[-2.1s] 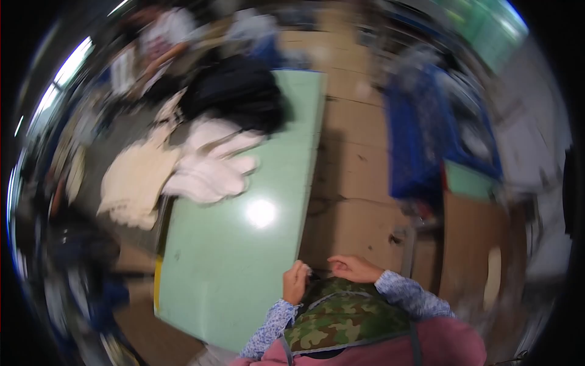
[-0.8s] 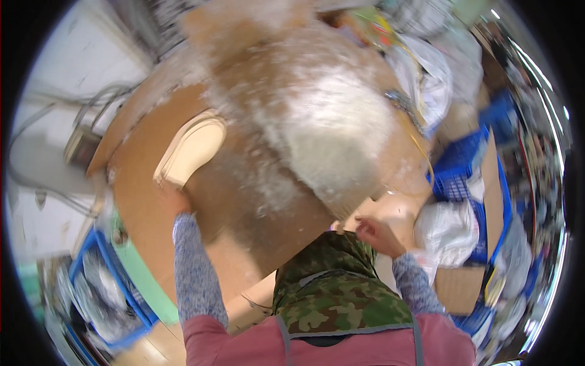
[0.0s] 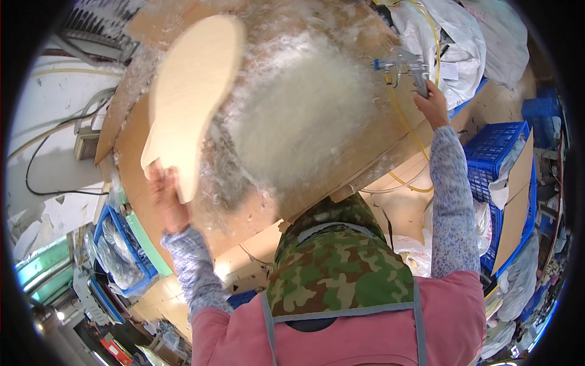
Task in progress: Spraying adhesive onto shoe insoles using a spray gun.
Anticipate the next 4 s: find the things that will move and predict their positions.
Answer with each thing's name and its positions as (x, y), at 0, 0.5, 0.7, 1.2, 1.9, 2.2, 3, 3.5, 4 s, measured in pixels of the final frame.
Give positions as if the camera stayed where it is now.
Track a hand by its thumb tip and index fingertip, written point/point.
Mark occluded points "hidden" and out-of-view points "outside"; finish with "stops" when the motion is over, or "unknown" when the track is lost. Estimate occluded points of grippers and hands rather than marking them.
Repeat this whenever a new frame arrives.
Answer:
metal spray gun with blue nozzle: (407, 67) (370, 148) (303, 174) (264, 189) (310, 146) (343, 116) (357, 100) (308, 127) (322, 100)
cream shoe insole: (192, 99) (314, 128) (313, 127) (309, 125) (305, 121) (302, 119) (295, 115) stops
left hand: (170, 175)/(160, 160) (270, 169)/(260, 151) (272, 175)/(262, 153) (270, 171)/(254, 151) (262, 172)/(251, 154) (261, 171)/(252, 153) (253, 169)/(246, 150) (252, 168)/(244, 149) (250, 168)/(240, 151)
right hand: (416, 96)/(416, 85) (393, 184)/(393, 188) (342, 201)/(342, 181) (323, 212)/(324, 191) (354, 177)/(359, 163) (373, 153)/(381, 146) (379, 140)/(382, 131) (354, 161)/(360, 149) (365, 134)/(370, 124)

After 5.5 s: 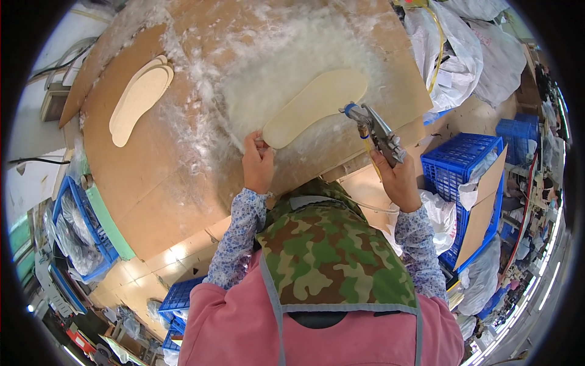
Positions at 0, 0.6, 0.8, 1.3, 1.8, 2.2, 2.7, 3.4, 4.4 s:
metal spray gun with blue nozzle: (377, 131) (370, 150) (354, 162) (412, 134) (369, 124) (370, 136) (401, 153) (368, 156) (371, 128)
cream shoe insole: (314, 103) (316, 105) (316, 105) (277, 116) (128, 212) (135, 207) stops
cream shoe insole: (140, 102) (140, 102) (140, 102) (140, 102) (140, 102) (140, 102) (127, 108) (315, 99) (316, 100)
left hand: (268, 148)/(260, 133) (266, 145)/(260, 128) (267, 145)/(261, 128) (245, 149)/(235, 124) (149, 244)/(141, 240) (128, 149)/(116, 145) (101, 130)/(102, 124) (267, 134)/(261, 120) (265, 141)/(260, 121)
right hand: (374, 152)/(377, 144) (371, 171)/(376, 162) (359, 183)/(363, 170) (403, 158)/(404, 149) (366, 153)/(368, 132) (367, 162)/(370, 143) (393, 174)/(395, 156) (370, 180)/(371, 166) (373, 150)/(377, 138)

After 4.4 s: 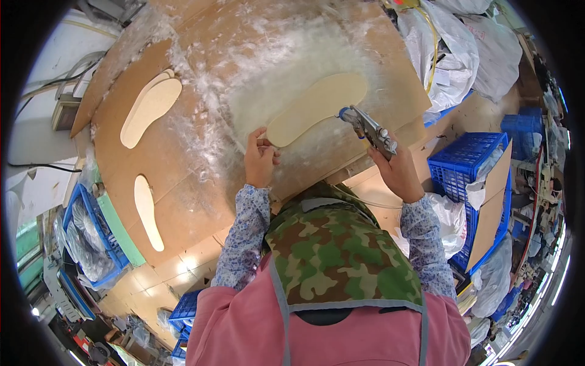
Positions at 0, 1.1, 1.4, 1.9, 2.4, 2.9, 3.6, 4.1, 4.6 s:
metal spray gun with blue nozzle: (369, 129) (387, 129) (371, 140) (368, 132) (361, 140) (339, 161) (333, 135) (318, 137) (334, 135)
cream shoe insole: (316, 106) (317, 107) (317, 106) (317, 106) (316, 106) (316, 105) (127, 221) (149, 218) (143, 214)
left hand: (270, 148)/(265, 129) (267, 150)/(265, 130) (267, 151)/(265, 130) (268, 150)/(266, 130) (267, 146)/(267, 131) (267, 140)/(266, 127) (144, 256)/(134, 250) (169, 258)/(157, 258) (161, 220)/(143, 217)
right hand: (372, 150)/(376, 138) (386, 151)/(392, 140) (372, 160)/(378, 148) (370, 155)/(375, 141) (369, 157)/(373, 145) (352, 179)/(355, 166) (357, 145)/(355, 133) (346, 148)/(344, 140) (357, 156)/(357, 144)

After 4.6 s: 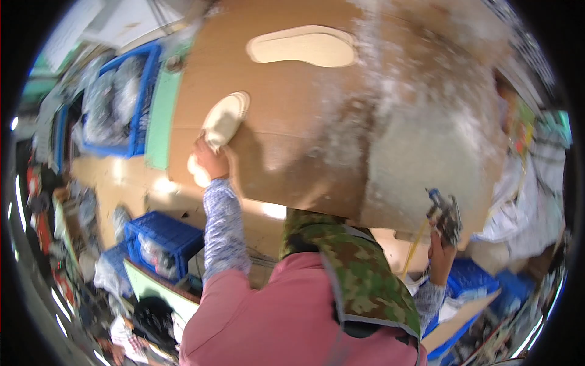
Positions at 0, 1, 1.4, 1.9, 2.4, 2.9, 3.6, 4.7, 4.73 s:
metal spray gun with blue nozzle: (445, 217) (448, 219) (452, 226) (476, 225) (482, 198) (483, 207) stops
cream shoe insole: (223, 134) (217, 130) (209, 119) (196, 127) (196, 132) (218, 134) (194, 134) stops
cream shoe insole: (218, 130) (208, 127) (199, 118) (192, 124) (181, 122) (184, 121) (138, 135) (202, 148) (199, 147)
left hand: (220, 147)/(206, 129) (200, 143)/(192, 121) (185, 138)/(184, 119) (171, 138)/(174, 132) (165, 149)/(166, 145) (178, 154)/(176, 134) (151, 172)/(143, 151) (214, 194)/(206, 175) (211, 192)/(203, 174)
right hand: (433, 235)/(437, 226) (438, 230)/(439, 223) (441, 236)/(443, 229) (460, 236)/(459, 237) (479, 207)/(480, 203) (273, 137)/(275, 130) (222, 110)/(226, 107) (240, 113)/(239, 113) (238, 110)/(238, 111)

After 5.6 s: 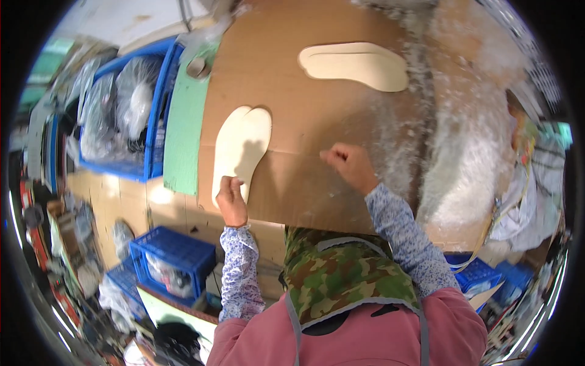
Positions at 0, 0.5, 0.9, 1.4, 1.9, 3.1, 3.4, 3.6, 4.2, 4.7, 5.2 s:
metal spray gun with blue nozzle: (495, 215) (495, 215) (489, 205) (507, 241) (471, 245) (480, 244) (486, 246) (484, 248) (487, 248) (475, 245) (463, 248)
cream shoe insole: (356, 69) (346, 66) (334, 59) (501, 199) (461, 198) (465, 201) (464, 200) (464, 200) (465, 201) stops
left hand: (235, 177)/(239, 183) (304, 68)/(303, 51) (281, 52)/(288, 39) (468, 184)/(472, 177) (422, 193)/(424, 175) stops
right hand: (327, 156)/(331, 159) (466, 235)/(471, 231) (484, 220)/(488, 220) (494, 255)/(495, 241) (459, 260)/(461, 249) (468, 253)/(472, 248) (474, 254)/(478, 249) (471, 257)/(475, 252) (474, 256)/(477, 250) (463, 256)/(465, 252) (450, 262)/(456, 252)

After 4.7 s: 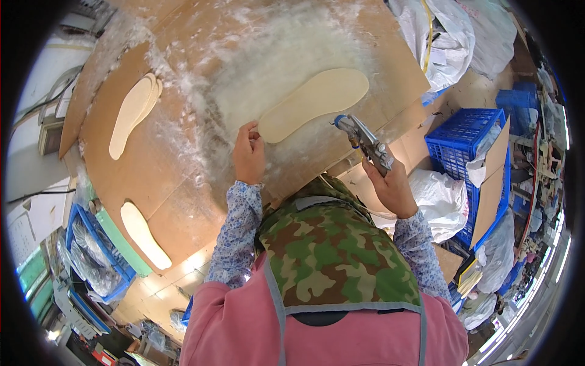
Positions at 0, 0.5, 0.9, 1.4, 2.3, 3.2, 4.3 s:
metal spray gun with blue nozzle: (364, 142) (328, 168) (357, 144) (392, 121) (418, 123) (334, 109) (379, 70)
cream shoe insole: (313, 102) (314, 101) (314, 101) (312, 100) (300, 106) (157, 222) (144, 224)
left hand: (257, 140)/(252, 125) (258, 141)/(250, 125) (260, 140)/(252, 125) (262, 138)/(255, 123) (260, 142)/(251, 119) (172, 262)/(158, 271) (383, 167)/(386, 144)
right hand: (367, 164)/(371, 154) (340, 190)/(339, 173) (364, 166)/(367, 154) (391, 144)/(394, 136) (409, 145)/(409, 140) (338, 138)/(335, 124) (379, 94)/(354, 89)

